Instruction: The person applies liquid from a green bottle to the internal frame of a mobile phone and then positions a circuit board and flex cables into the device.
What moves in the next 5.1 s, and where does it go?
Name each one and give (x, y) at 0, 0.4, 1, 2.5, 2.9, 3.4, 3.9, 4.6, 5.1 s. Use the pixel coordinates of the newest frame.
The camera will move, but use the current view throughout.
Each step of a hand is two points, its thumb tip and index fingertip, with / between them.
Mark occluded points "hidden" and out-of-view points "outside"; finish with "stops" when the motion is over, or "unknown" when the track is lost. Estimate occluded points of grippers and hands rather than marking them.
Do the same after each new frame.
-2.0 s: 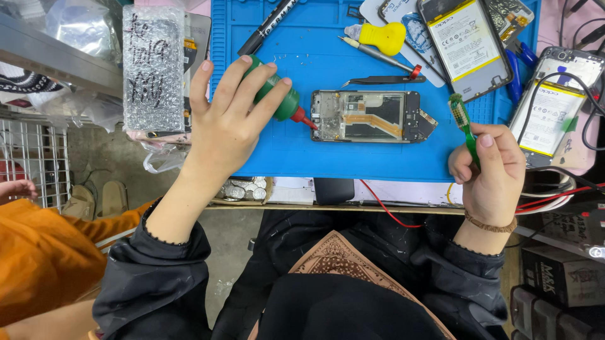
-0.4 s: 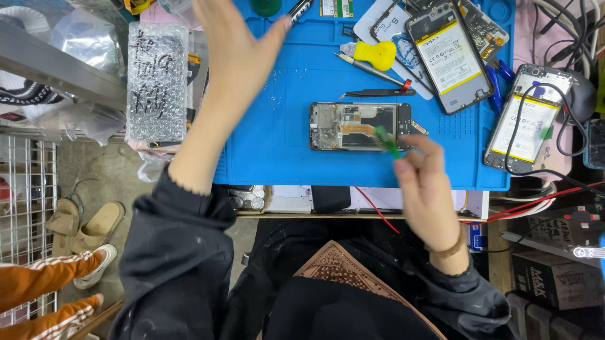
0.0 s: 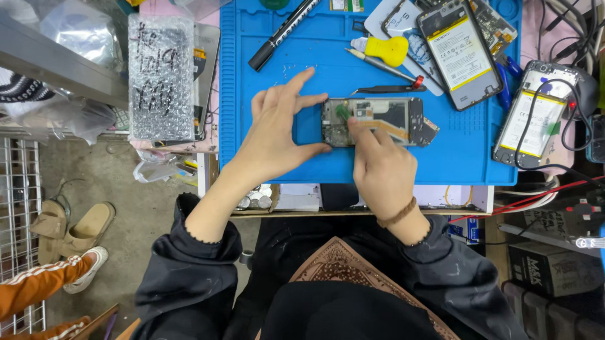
green toothbrush: (346, 115) (348, 112) (352, 136) (345, 146) (351, 134) (329, 138) (341, 142) (336, 144) (334, 137)
left hand: (327, 153)/(312, 69) (327, 153)/(313, 85) (327, 152)/(315, 90) (327, 153)/(317, 98) (329, 152)/(317, 99) stops
right hand: (360, 147)/(351, 126) (362, 142)/(355, 118) (362, 167)/(356, 141) (355, 175)/(347, 149) (370, 158)/(357, 141) (354, 161)/(336, 142) (360, 163)/(346, 145) (356, 166)/(341, 147) (357, 160)/(342, 140)

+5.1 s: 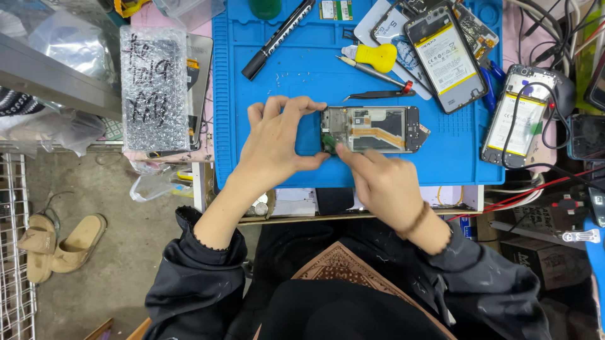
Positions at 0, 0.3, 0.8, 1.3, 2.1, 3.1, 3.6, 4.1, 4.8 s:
green toothbrush: (330, 143) (333, 150) (328, 144) (327, 124) (338, 146) (341, 147) (345, 144) (347, 142) (335, 146)
right hand: (353, 165)/(338, 145) (352, 173)/(337, 153) (349, 170)/(334, 149) (341, 151)/(332, 129) (350, 169)/(340, 148) (352, 174)/(345, 152) (354, 170)/(347, 147) (355, 171)/(350, 147) (348, 173)/(343, 149)

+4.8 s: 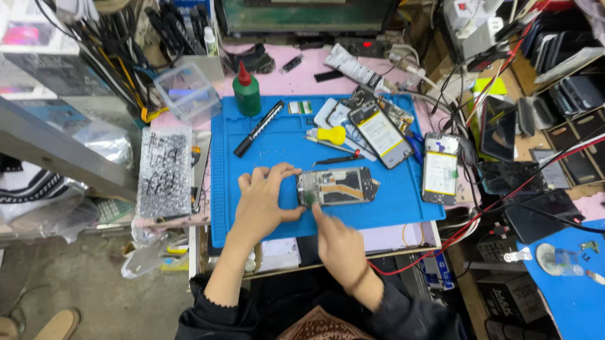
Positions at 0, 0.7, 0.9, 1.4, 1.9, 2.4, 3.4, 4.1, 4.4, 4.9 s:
green toothbrush: (311, 200) (303, 194) (309, 186) (318, 194) (312, 199) (303, 197) (406, 170) (414, 158) (381, 159) (385, 159)
left hand: (302, 211)/(294, 168) (301, 210)/(293, 168) (300, 210)/(292, 169) (301, 211)/(292, 170) (302, 212)/(294, 171) (301, 213)/(291, 171) (344, 254)/(348, 243) (384, 322)/(381, 321) (326, 211)/(325, 195) (320, 215)/(301, 171)
right hand: (324, 220)/(317, 201) (317, 212)/(312, 195) (321, 213)/(317, 197) (327, 215)/(323, 199) (321, 222)/(314, 202) (314, 216)/(309, 198) (398, 176)/(409, 164) (398, 167)/(405, 161) (376, 164)/(381, 162) (370, 166)/(388, 153)

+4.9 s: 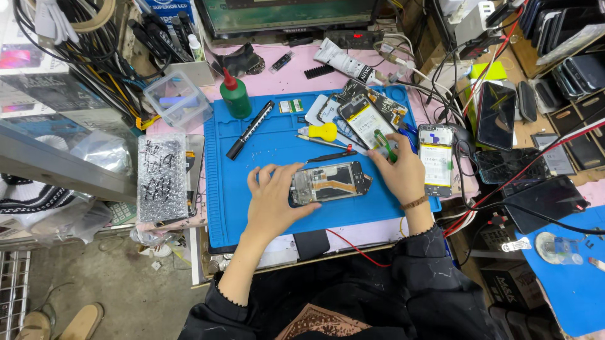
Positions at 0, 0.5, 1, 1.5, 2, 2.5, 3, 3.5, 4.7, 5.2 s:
green toothbrush: (387, 147) (392, 148) (386, 172) (359, 204) (327, 203) (318, 225) (333, 194) (337, 180) (332, 188) (373, 160)
small circuit board with copper shield: (367, 181) (367, 181) (372, 176) (340, 176) (329, 171) (315, 182) (325, 173) stops
left hand: (319, 208)/(298, 164) (312, 198)/(289, 168) (310, 198)/(282, 175) (339, 188)/(334, 151) (299, 186)/(325, 165) (277, 197)/(303, 172) (312, 187)/(314, 175) (320, 183)/(320, 169) (328, 194)/(297, 151) (328, 194)/(299, 152)
right hand: (370, 155)/(389, 141) (377, 155)/(398, 132) (372, 184)/(380, 173) (354, 197)/(356, 193) (348, 221)/(341, 203) (336, 237)/(329, 225) (347, 207)/(342, 193) (354, 195)/(346, 179) (357, 198)/(346, 192) (364, 174)/(367, 157)

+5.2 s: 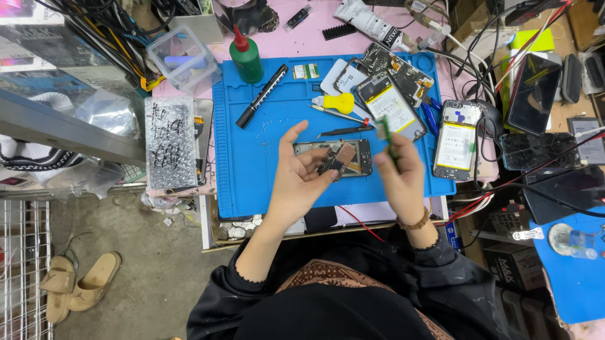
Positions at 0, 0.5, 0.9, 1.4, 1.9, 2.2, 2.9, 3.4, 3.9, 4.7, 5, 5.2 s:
green toothbrush: (389, 140) (379, 134) (337, 175) (406, 149) (352, 168) (341, 175) (376, 118) (322, 117) stops
small circuit board with copper shield: (337, 159) (340, 148) (338, 152) (331, 143) (331, 146) (335, 154) (281, 134) (289, 145) (305, 165) (303, 157) (302, 156) (298, 155)
left hand: (335, 174)/(306, 125) (338, 166)/(343, 160) (335, 166)/(340, 159) (328, 171)/(334, 146) (326, 165)/(328, 147) (326, 169)/(332, 154) (275, 148)/(277, 143) (279, 151)/(279, 144) (299, 153)/(290, 138) (299, 153)/(292, 140) (298, 153)/(291, 139) (293, 151)/(286, 136)
right hand: (377, 154)/(382, 134) (382, 148)/(380, 142) (347, 183)/(348, 180) (411, 163)/(412, 163) (362, 179)/(361, 170) (348, 184)/(348, 177) (380, 123)/(379, 117) (336, 144)/(327, 129) (321, 167)/(319, 160) (347, 154)/(346, 150) stops

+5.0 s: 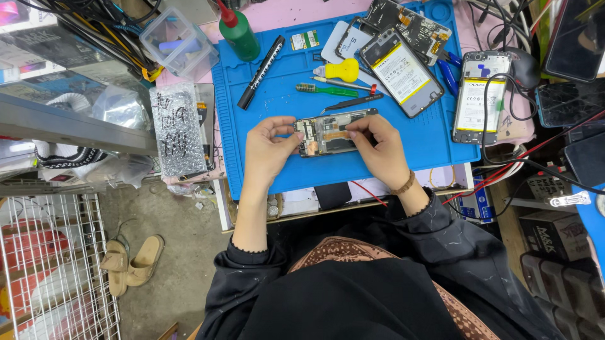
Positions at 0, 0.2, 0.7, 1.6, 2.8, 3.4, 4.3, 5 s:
left hand: (301, 134)/(294, 120) (295, 132)/(288, 117) (301, 132)/(295, 117) (303, 135)/(295, 120) (304, 135)/(297, 121) (305, 136)/(297, 119) (311, 153)/(299, 130) (301, 155)/(297, 133)
right hand: (353, 133)/(350, 129) (354, 134)/(351, 130) (352, 136)/(349, 133) (351, 138)/(347, 136) (352, 140)/(348, 137) (351, 140)/(347, 138) (331, 164)/(325, 140) (333, 161)/(322, 155)

